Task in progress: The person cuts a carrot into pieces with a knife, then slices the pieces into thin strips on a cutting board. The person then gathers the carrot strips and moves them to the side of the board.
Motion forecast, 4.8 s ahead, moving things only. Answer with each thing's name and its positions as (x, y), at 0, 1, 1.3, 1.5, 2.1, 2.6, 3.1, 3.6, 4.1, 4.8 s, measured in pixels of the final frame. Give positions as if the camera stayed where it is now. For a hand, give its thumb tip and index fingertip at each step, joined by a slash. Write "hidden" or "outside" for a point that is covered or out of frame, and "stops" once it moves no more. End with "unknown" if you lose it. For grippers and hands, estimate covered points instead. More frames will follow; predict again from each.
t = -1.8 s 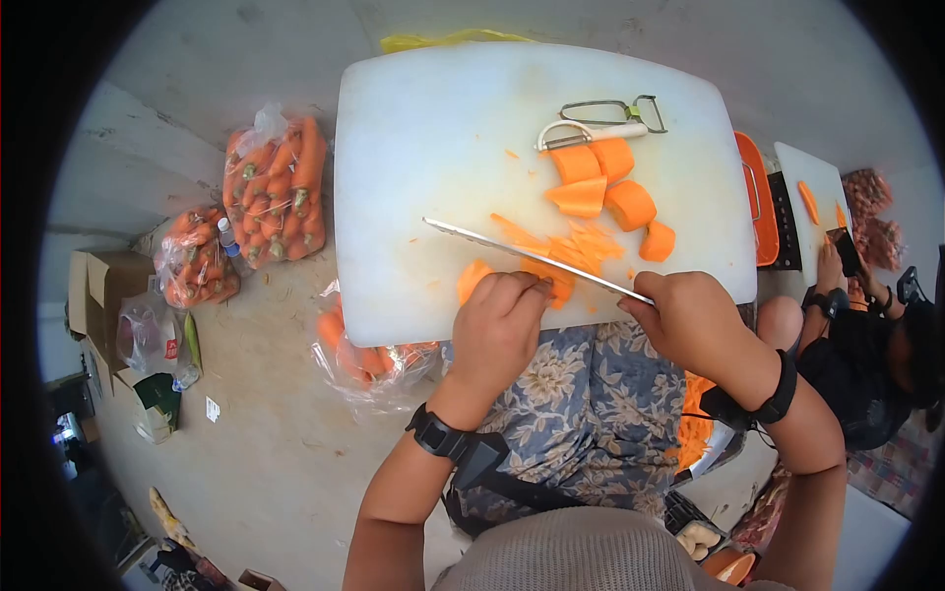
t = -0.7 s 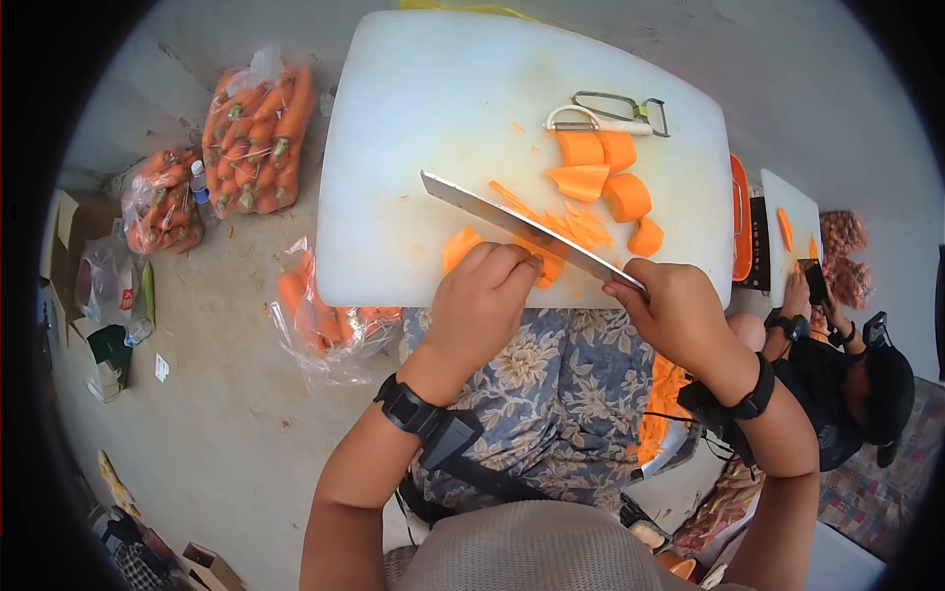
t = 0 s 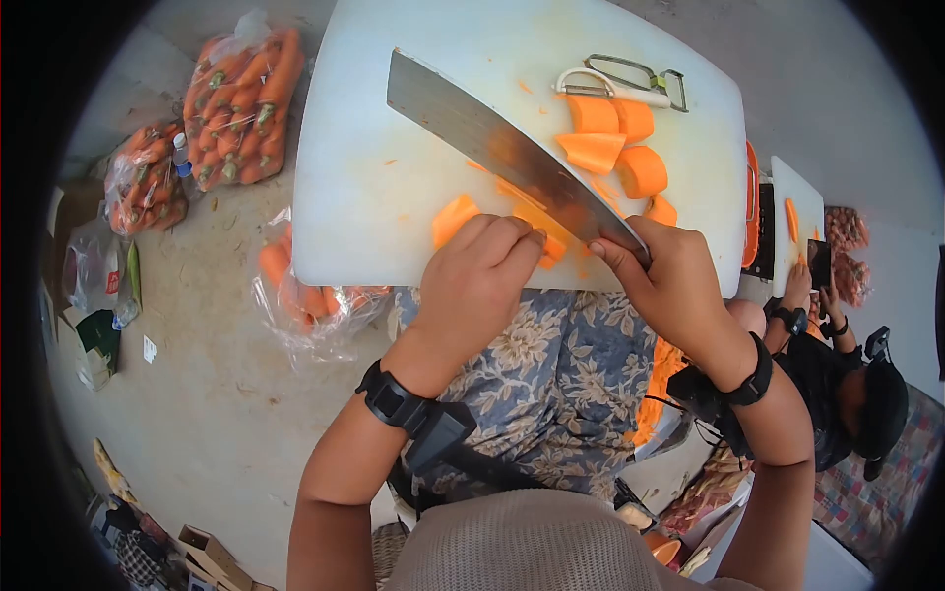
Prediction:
steel cleaver: (514, 158) (510, 147) (514, 158) (523, 198) (485, 175) (506, 194) (479, 184) (567, 146) (619, 187) (646, 175)
stack of carrot slices: (542, 236) (541, 241) (547, 239) (551, 241) (544, 242) (557, 251) (552, 250) (552, 245) stops
left hand: (526, 257)/(537, 240) (528, 256)/(537, 245) (526, 254)/(537, 237) (525, 254)/(534, 240) (524, 264)/(536, 240) (528, 254)/(537, 237) (529, 255)/(535, 246) (536, 250)/(534, 241) (530, 248)/(532, 234) (587, 244)/(568, 197)
right hand: (594, 248)/(622, 257) (580, 232)/(600, 239) (605, 246)/(635, 251) (615, 270)/(642, 272) (579, 246)/(610, 251) (602, 265)/(626, 263) (580, 252)/(603, 251) (630, 244)/(643, 244) (662, 266)/(673, 266) (671, 261)/(677, 259)

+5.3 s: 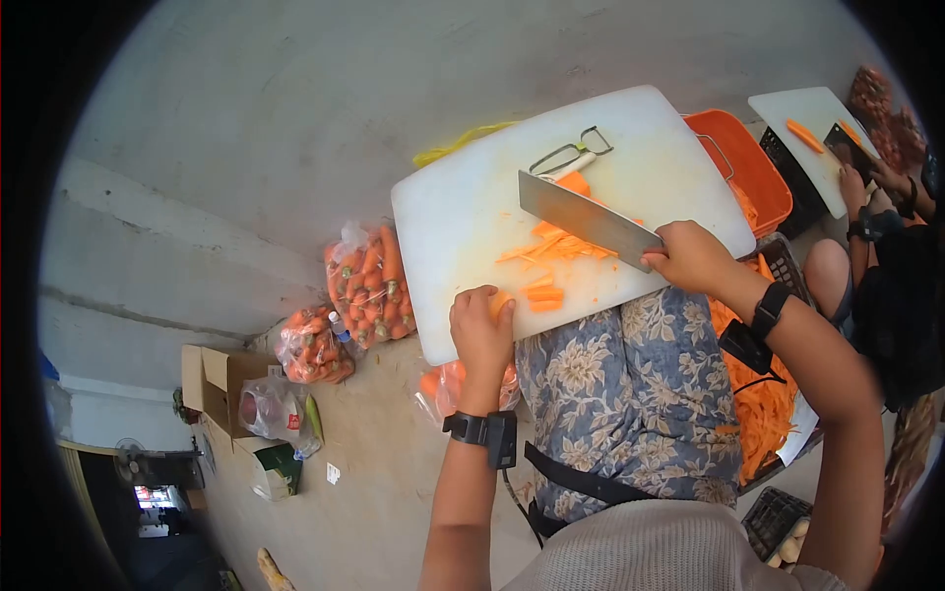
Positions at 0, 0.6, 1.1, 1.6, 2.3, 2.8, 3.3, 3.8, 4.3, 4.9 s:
steel cleaver: (588, 220) (588, 219) (587, 221) (557, 247) (522, 273) (523, 286) (532, 287) (508, 269) (526, 282) (512, 271)
flat carrot slice: (499, 303) (534, 280) hidden hidden hidden hidden hidden hidden hidden hidden
left hand: (508, 301)/(489, 289) (520, 288)/(523, 281) (563, 298)/(542, 271) (546, 316)/(539, 298) stops
right hand: (646, 262)/(663, 253) (646, 262)/(662, 260) (645, 262)/(662, 259) (625, 273)/(646, 269) (588, 286)/(606, 279) (588, 293)/(610, 285) (596, 288)/(612, 278) (567, 283)/(583, 275) (588, 290)/(605, 280) (574, 289)/(595, 283)

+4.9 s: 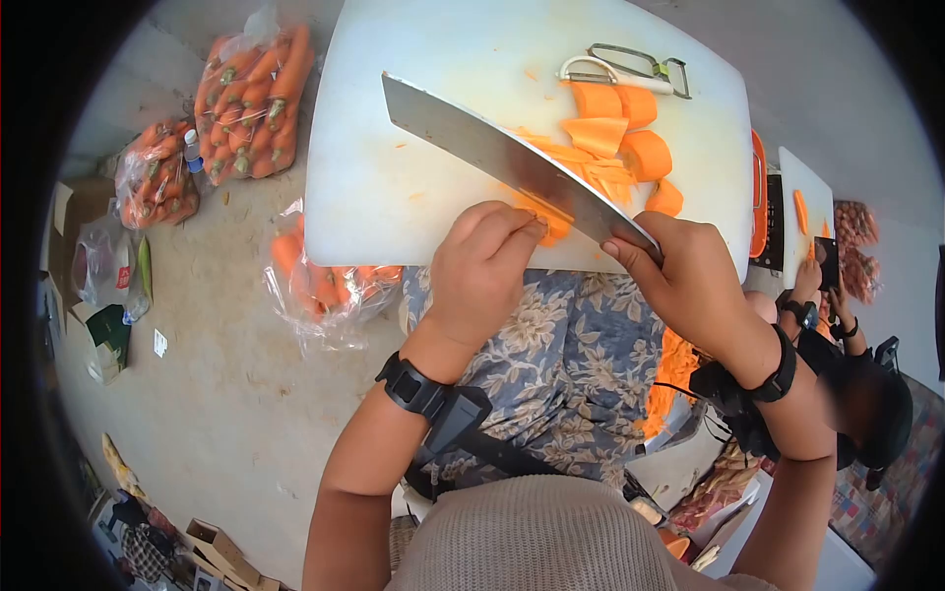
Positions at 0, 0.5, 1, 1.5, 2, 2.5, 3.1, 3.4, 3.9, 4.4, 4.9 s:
steel cleaver: (517, 163) (516, 175) (494, 166) (488, 164) (504, 138) (532, 147) (522, 196) (522, 200) (499, 178) (520, 201) (484, 167)
left hand: (524, 242)/(538, 228) (523, 246)/(534, 224) (519, 234)/(531, 224) (527, 219)/(528, 212) (527, 228)/(534, 221) (520, 238)/(531, 228) stops
right hand: (611, 245)/(635, 250) (612, 248)/(633, 243) (594, 234)/(614, 232) (582, 232)/(596, 223) (581, 230)/(598, 228) (617, 243)/(640, 247) (625, 266)/(650, 270) (621, 264)/(647, 267) (589, 248)/(614, 254) (618, 268)/(644, 272) (573, 240)/(602, 245)

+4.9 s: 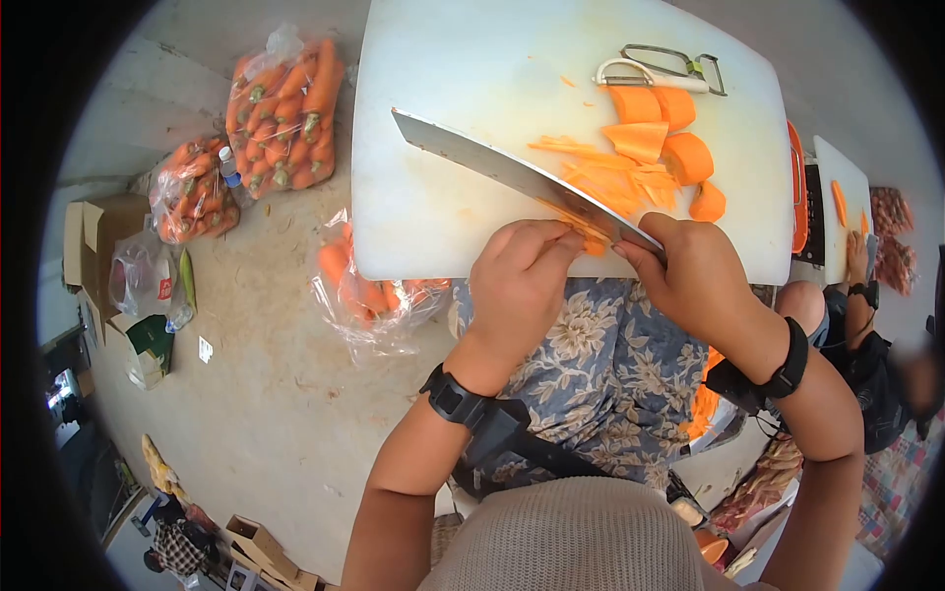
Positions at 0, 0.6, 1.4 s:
steel cleaver: (529, 179) (562, 211) (536, 202)
right hand: (621, 250)/(649, 253) (662, 286)/(688, 288) (627, 272)/(648, 271)

